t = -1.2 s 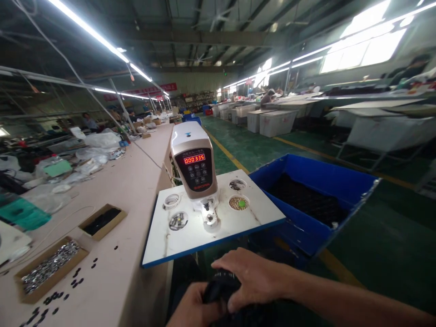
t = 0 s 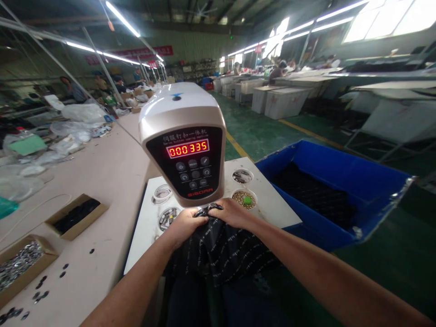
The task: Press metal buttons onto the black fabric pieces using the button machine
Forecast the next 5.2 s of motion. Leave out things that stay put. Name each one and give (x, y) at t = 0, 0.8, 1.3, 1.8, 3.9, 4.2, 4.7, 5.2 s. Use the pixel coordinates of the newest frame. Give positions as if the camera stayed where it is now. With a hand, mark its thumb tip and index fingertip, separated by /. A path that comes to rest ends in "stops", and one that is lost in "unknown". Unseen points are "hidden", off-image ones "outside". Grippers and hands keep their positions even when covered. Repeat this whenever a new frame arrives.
black patterned fabric piece: (221, 247) (227, 255) (228, 255) (228, 255) hidden hidden hidden hidden
left hand: (210, 220)/(211, 220) (207, 217)/(204, 217) (203, 217)/(200, 216) (201, 217)/(200, 216) unknown
right hand: (210, 211)/(213, 216) (209, 210)/(207, 210) (209, 208)/(209, 210) (212, 207)/(210, 205) outside outside outside/(163, 309) outside

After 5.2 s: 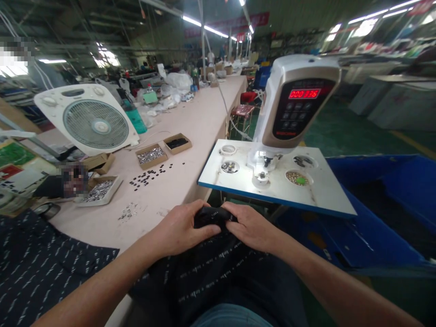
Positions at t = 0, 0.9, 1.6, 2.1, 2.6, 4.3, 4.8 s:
black patterned fabric piece: (208, 268) (225, 273) (225, 264) (231, 258) (231, 260) hidden hidden
left hand: (214, 226)/(211, 217) (215, 233)/(221, 232) (218, 234)/(217, 228) (214, 218)/(217, 220) (214, 240)/(215, 237) unknown
right hand: (229, 223)/(224, 225) (233, 236)/(228, 236) (230, 228)/(231, 231) (231, 228)/(229, 226) (228, 230)/(227, 228) (189, 164)/(186, 167) unknown

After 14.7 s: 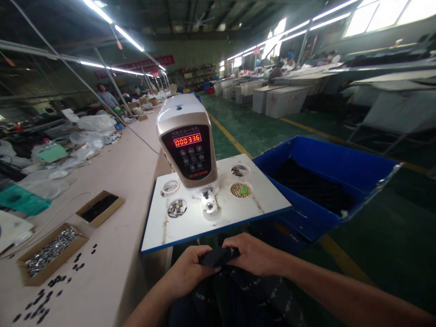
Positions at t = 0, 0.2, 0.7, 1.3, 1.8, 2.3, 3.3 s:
black patterned fabric piece: (235, 291) (233, 279) (224, 238) (220, 230) (218, 232) (219, 231) (218, 228)
left hand: (222, 269)/(215, 269) (220, 251)/(217, 251) (214, 209)/(213, 211) (210, 203)/(209, 205) (210, 203)/(209, 205) (210, 202)/(209, 205) (204, 203)/(204, 203)
right hand: (228, 261)/(229, 264) (224, 250)/(224, 249) (212, 202)/(219, 210) (208, 196)/(213, 202) (209, 196)/(214, 202) (209, 197)/(214, 202) (212, 196)/(215, 197)

